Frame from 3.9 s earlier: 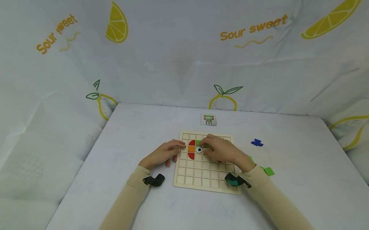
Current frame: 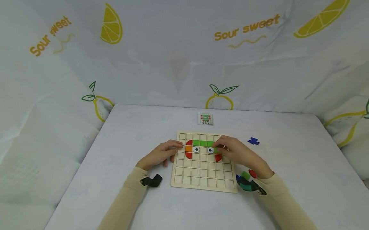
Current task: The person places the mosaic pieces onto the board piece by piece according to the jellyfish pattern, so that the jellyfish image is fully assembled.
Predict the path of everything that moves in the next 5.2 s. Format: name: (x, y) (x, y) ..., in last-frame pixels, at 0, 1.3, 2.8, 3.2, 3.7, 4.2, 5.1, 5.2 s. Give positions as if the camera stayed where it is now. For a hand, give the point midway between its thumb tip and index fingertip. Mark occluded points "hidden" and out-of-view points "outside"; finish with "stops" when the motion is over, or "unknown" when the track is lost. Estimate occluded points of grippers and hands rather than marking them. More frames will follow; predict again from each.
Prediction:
green square tile: (217, 151) (210, 157) stops
right hand: (219, 150) (212, 157) (213, 159) (213, 159) (212, 159) (217, 153) (253, 158) (256, 160)

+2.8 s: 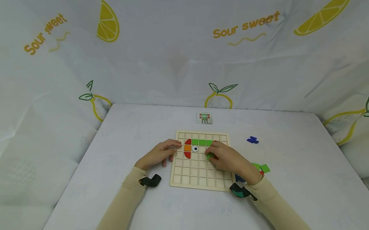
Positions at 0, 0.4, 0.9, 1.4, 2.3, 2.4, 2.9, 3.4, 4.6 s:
green square tile: (265, 168) (265, 168) (265, 168) (265, 168) (265, 168) (265, 168) (265, 167) (265, 168) (248, 151)
right hand: (212, 158) (212, 158) (211, 158) (216, 152) (252, 157) (255, 159) (266, 169) (267, 172) (249, 154)

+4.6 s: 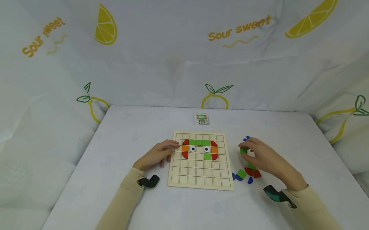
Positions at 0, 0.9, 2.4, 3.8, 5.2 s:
green square tile: (244, 150) (216, 143) (201, 156) stops
right hand: (245, 153) (218, 147) (201, 159) (220, 158) (254, 163)

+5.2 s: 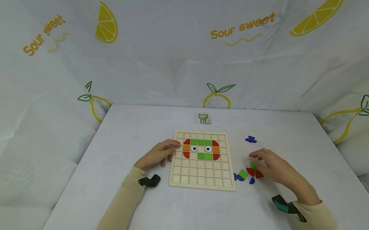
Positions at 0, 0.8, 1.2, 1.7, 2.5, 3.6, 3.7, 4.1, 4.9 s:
green square tile: (253, 164) (253, 164) (252, 162) (241, 151) (205, 139) (191, 145) (191, 145) (191, 145) (194, 151)
right hand: (256, 163) (255, 168) (254, 166) (242, 152) (207, 142) (200, 143) (200, 143) (194, 149) (196, 152)

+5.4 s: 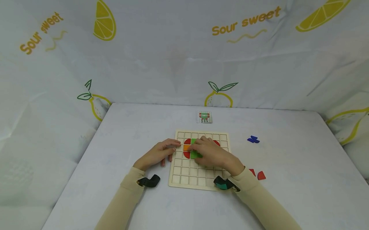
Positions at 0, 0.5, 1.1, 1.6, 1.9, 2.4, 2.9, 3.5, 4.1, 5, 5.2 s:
green square tile: (245, 175) (245, 175) (245, 175) (245, 175) (245, 175) (245, 175) (245, 175) (245, 175) (245, 175) (238, 157) (233, 152)
right hand: (196, 157) (201, 156) (200, 158) (205, 147) (216, 136) (233, 130) (248, 129) (245, 153) (248, 177) (245, 159) (239, 154)

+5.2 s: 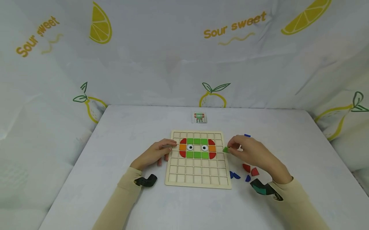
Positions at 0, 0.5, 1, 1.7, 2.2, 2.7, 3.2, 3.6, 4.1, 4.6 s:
green square tile: (227, 149) (209, 145) (201, 152) (198, 161) stops
right hand: (233, 151) (215, 147) (206, 153) (202, 160) (201, 161) (201, 161) (204, 158) (215, 152) (233, 146) (240, 145)

